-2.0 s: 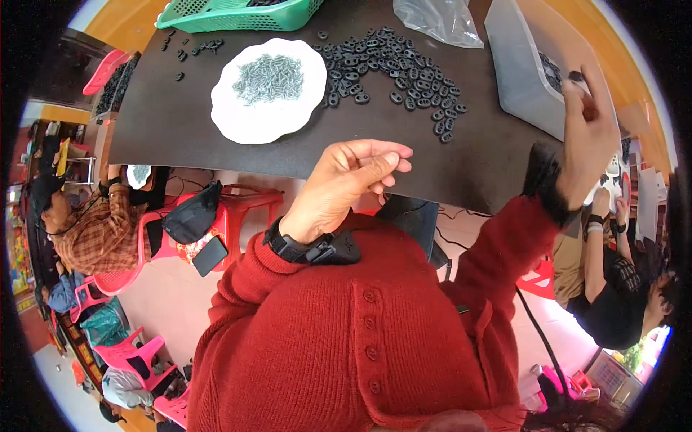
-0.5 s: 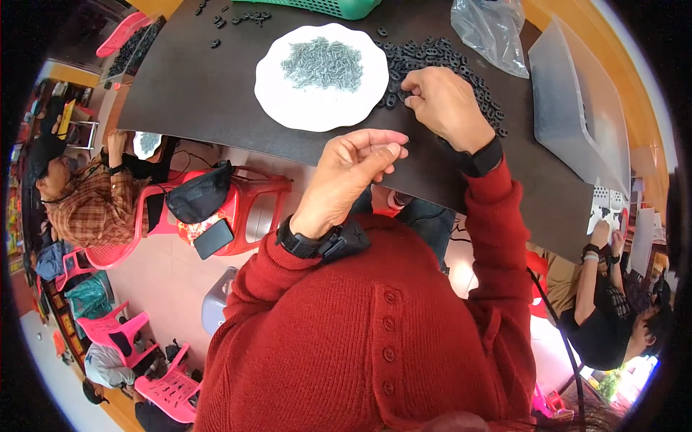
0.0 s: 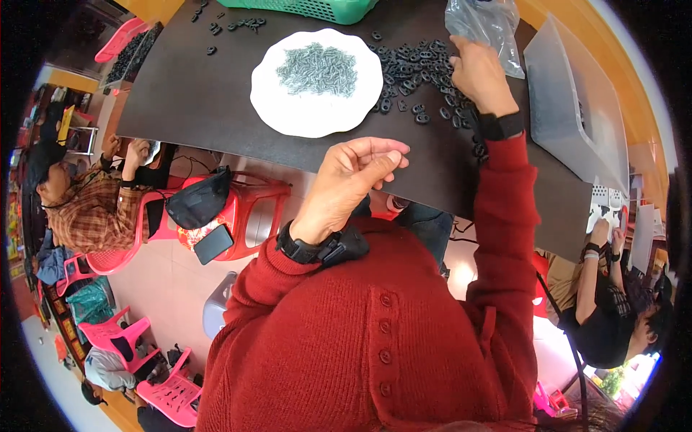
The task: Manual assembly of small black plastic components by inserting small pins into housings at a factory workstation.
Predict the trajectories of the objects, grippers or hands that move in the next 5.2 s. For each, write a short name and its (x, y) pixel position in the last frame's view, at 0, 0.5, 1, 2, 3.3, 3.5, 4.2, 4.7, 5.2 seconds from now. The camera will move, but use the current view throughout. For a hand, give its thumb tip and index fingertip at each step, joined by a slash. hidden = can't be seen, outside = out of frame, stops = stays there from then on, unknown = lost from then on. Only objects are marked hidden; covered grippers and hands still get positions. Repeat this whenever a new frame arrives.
small black plastic insert: hidden hidden (427, 90) (483, 179) (471, 206) (477, 204) (495, 204) (509, 204) (505, 212)
small silver spring pin: hidden hidden hidden hidden hidden hidden hidden (415, 109) (497, 195)
left hand: (393, 168)/(402, 163) (399, 163)/(405, 161) (401, 164)/(408, 162) (470, 182)/(474, 197) (463, 207)/(460, 219) (403, 163)/(399, 165) (346, 119)/(334, 119) (411, 121)/(406, 118) (492, 197)/(489, 199)
right hand: (456, 68)/(455, 53) (443, 105)/(433, 85) (429, 97)/(429, 87) (490, 187)/(479, 183) (479, 220)/(474, 206) (481, 219)/(477, 207) (500, 211)/(493, 205) (513, 210)/(507, 205) (507, 221)/(502, 218)

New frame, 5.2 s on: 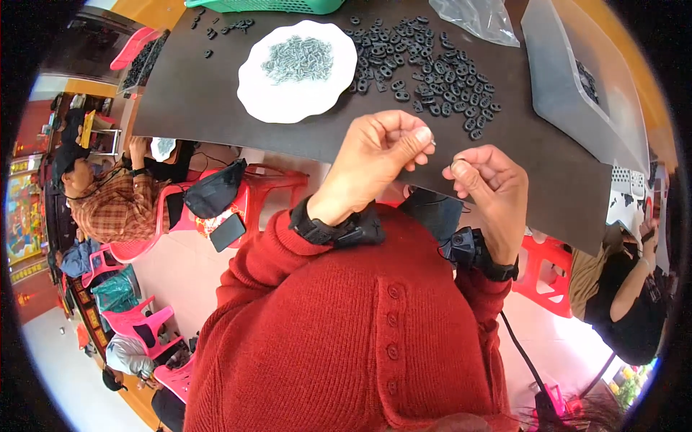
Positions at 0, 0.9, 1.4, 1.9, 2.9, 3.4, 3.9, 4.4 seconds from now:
small black plastic insert: (454, 164) (455, 167) (450, 172) (446, 173) (427, 137) (418, 133) (476, 134) (497, 157)
small silver spring pin: (434, 141) (447, 160) (445, 167) (440, 168) (424, 134) (408, 130) (473, 127) (493, 150)
left hand: (423, 143)/(426, 149) (435, 162)/(439, 175) (438, 170)/(434, 179) (433, 168)/(436, 175) (412, 143)/(418, 139) (384, 125)/(402, 139) (284, 94)/(285, 87) (295, 95)/(298, 90)
right hand: (455, 174)/(453, 173) (460, 181)/(459, 167) (451, 190)/(454, 175) (448, 191)/(448, 175) (434, 151)/(431, 141) (422, 147)/(421, 137) (487, 150)/(479, 139) (505, 170)/(499, 160)

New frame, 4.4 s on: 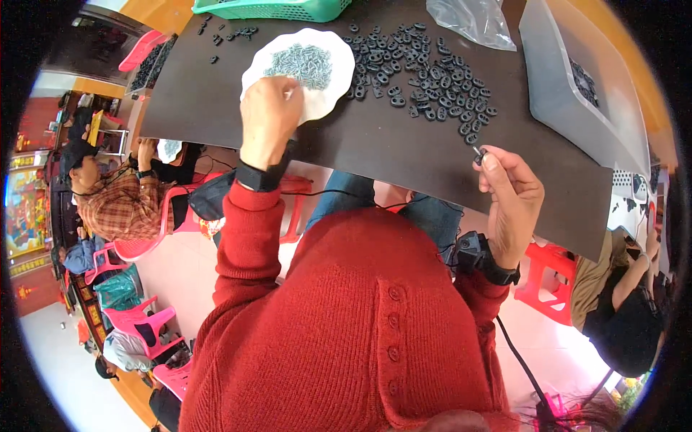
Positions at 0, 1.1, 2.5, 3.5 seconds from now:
small black plastic insert: (480, 157) (474, 172) (427, 136) (423, 146)
small silver spring pin: (476, 150) (468, 166) hidden (414, 144)
black oval plastic housing: (398, 102) (400, 110) (419, 129) (413, 140)
left hand: (288, 102)/(292, 97) (393, 127)/(392, 114) (405, 140)/(412, 131) (385, 147)/(403, 136)
right hand: (489, 169)/(483, 159) (481, 185)/(475, 176) (434, 146)/(430, 144) (426, 158)/(424, 148)

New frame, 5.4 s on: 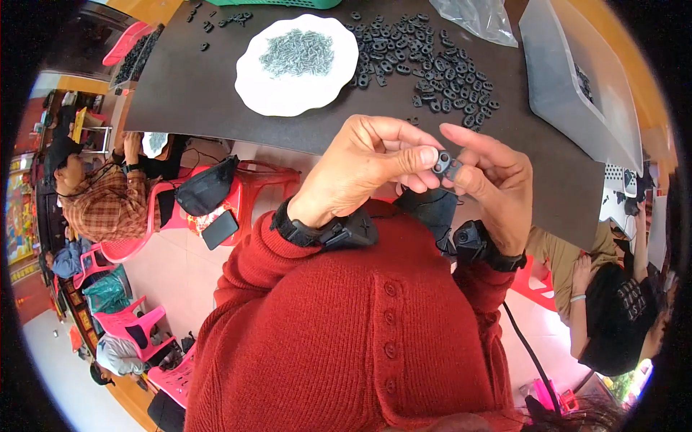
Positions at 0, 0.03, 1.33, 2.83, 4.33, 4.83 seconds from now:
small black plastic insert: (453, 170) (453, 170) (455, 149) (426, 122) hidden hidden
small silver spring pin: hidden hidden (432, 132) hidden (412, 113) hidden
black oval plastic housing: (442, 162) (443, 163) (424, 133) (414, 120) hidden (395, 137)
left hand: (421, 160)/(429, 162) (422, 163)/(430, 165) (411, 141)/(423, 146) (402, 115)/(421, 129) (391, 125)/(395, 117) (408, 150)/(396, 141)
right hand: (453, 183)/(441, 150) (452, 185)/(440, 151) (461, 164)/(454, 149) (432, 140)/(433, 135) (467, 168)/(466, 160) (450, 180)/(450, 172)

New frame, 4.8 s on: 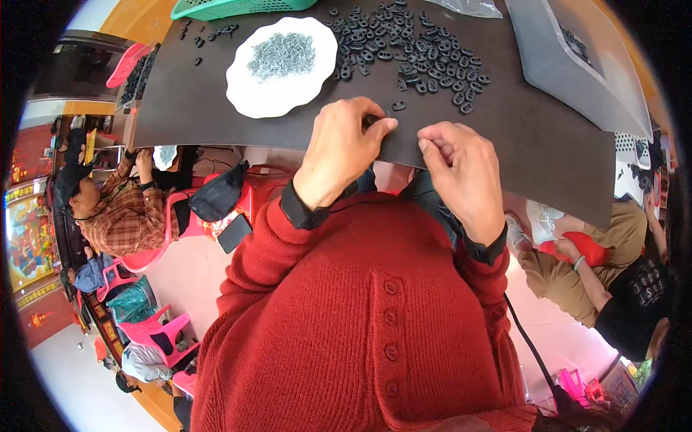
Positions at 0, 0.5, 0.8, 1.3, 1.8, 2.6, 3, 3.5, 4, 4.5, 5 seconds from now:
small black plastic insert: hidden hidden hidden hidden (393, 117) (398, 129) (404, 142) (407, 141) (404, 139) (415, 140) (405, 142)
small silver spring pin: hidden hidden hidden hidden (390, 113) (396, 125) (392, 132) (401, 139) stops
black oval plastic housing: (370, 120) (369, 115) (368, 112) (367, 108) (365, 113) (360, 125) (357, 127) (365, 133) (369, 135) (362, 132) (367, 135)
left hand: (383, 130)/(373, 124) (385, 121)/(382, 121) (385, 123)/(381, 119) (380, 118)/(370, 115) (376, 115)/(378, 117) (382, 140)/(387, 136) (380, 140)/(381, 144) (390, 150)/(387, 150) stops
right hand: (429, 155)/(430, 148) (449, 156)/(448, 149) (457, 161)/(455, 157) (438, 148)/(436, 138) (398, 131)/(396, 129) (400, 142)/(401, 146) (404, 156)/(395, 143) (413, 154)/(409, 136) (409, 153)/(407, 138) (420, 153)/(412, 134) (413, 156)/(410, 137)

